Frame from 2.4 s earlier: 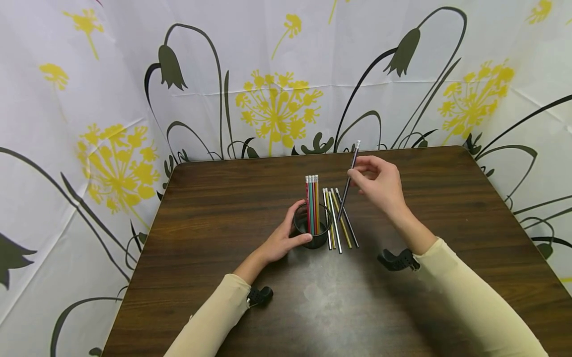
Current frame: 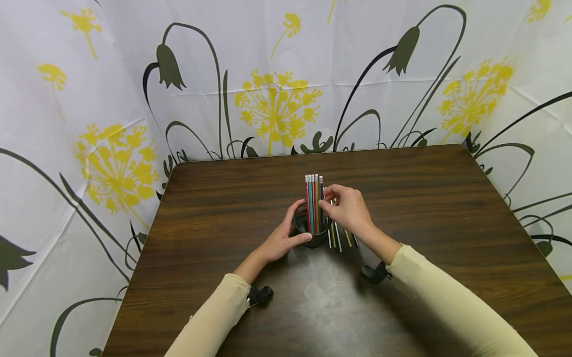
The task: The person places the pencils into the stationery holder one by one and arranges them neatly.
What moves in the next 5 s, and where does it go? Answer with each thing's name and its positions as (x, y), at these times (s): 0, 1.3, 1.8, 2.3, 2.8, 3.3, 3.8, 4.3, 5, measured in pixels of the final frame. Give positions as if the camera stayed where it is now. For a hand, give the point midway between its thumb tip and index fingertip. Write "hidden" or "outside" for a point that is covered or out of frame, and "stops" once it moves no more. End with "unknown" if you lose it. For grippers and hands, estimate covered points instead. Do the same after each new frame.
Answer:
dark navy pencil: (347, 219) (347, 219) (347, 219) (347, 217) (353, 223) (350, 209) (343, 186) (324, 205) (321, 208)
right hand: (309, 200) (316, 191) (333, 198) (331, 203) (335, 205) (335, 191) (333, 173) (313, 195) (309, 201)

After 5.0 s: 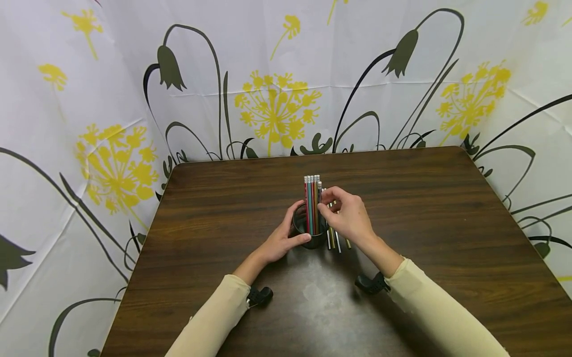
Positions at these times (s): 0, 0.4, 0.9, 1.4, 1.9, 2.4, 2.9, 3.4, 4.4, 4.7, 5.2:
yellow pencil: (341, 219) (341, 219) (341, 219) (341, 219) (341, 219) (341, 219) (341, 219) (343, 220) (344, 209) (339, 197) (324, 198)
right hand: (308, 202) (309, 200) (309, 196) (308, 195) (310, 195) (324, 189) (326, 201) (326, 206) (331, 193) (327, 181) (315, 188)

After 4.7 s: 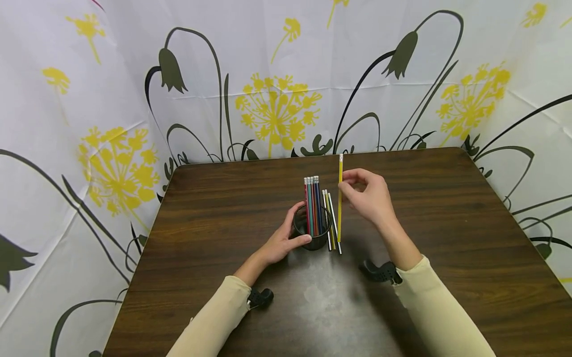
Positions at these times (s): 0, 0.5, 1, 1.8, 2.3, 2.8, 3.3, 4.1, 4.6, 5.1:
yellow pencil: (340, 198) (325, 199) (318, 210) (314, 209) stops
right hand: (328, 182) (315, 190) (307, 202) (303, 202) (302, 200) (303, 200) (303, 201) (325, 200) (321, 209) (325, 211)

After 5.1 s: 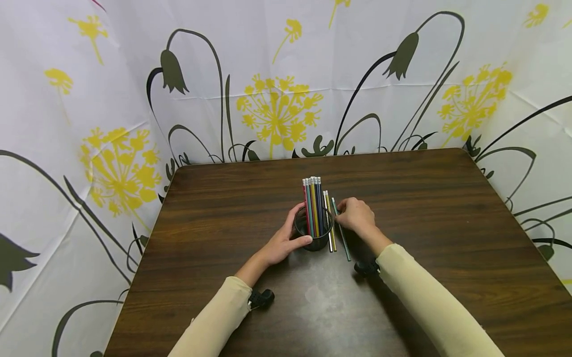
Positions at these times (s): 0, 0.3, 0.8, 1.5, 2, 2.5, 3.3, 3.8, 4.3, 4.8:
teal green pencil: (341, 229) (345, 230) (349, 213) (327, 197) (318, 208) (314, 211) stops
right hand: (326, 212) (330, 214) (337, 196) (318, 185) (307, 198) (303, 204) stops

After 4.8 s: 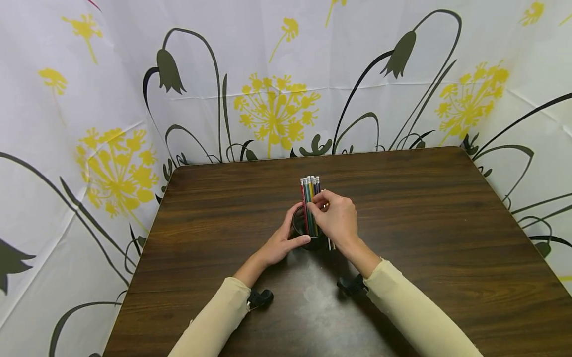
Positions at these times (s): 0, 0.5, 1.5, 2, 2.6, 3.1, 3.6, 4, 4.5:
yellow pencil: (330, 221) (330, 221) (331, 221) (337, 224) (341, 208) (338, 178) (323, 198) (321, 204) (320, 207)
right hand: (300, 201) (320, 188) (318, 207) (325, 211) (329, 193) (329, 167) (312, 189) (309, 197) (309, 202)

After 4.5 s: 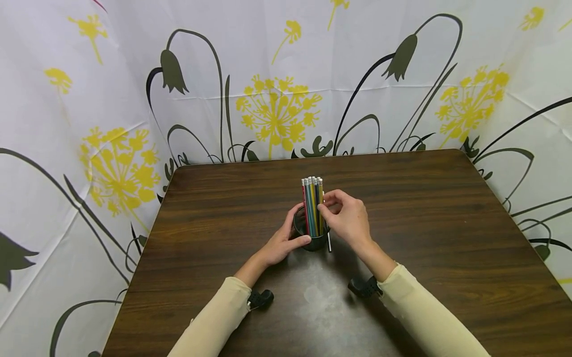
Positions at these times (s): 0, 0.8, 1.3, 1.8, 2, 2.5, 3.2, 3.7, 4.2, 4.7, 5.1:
black pencil: (327, 222) (327, 222) (327, 222) (327, 222) (327, 222) (327, 222) (327, 222) (334, 223) (340, 198) (343, 178) (320, 194)
right hand: (310, 202) (309, 198) (309, 198) (313, 195) (317, 190) (320, 205) (317, 210) (320, 210) (328, 187) (332, 170) (311, 188)

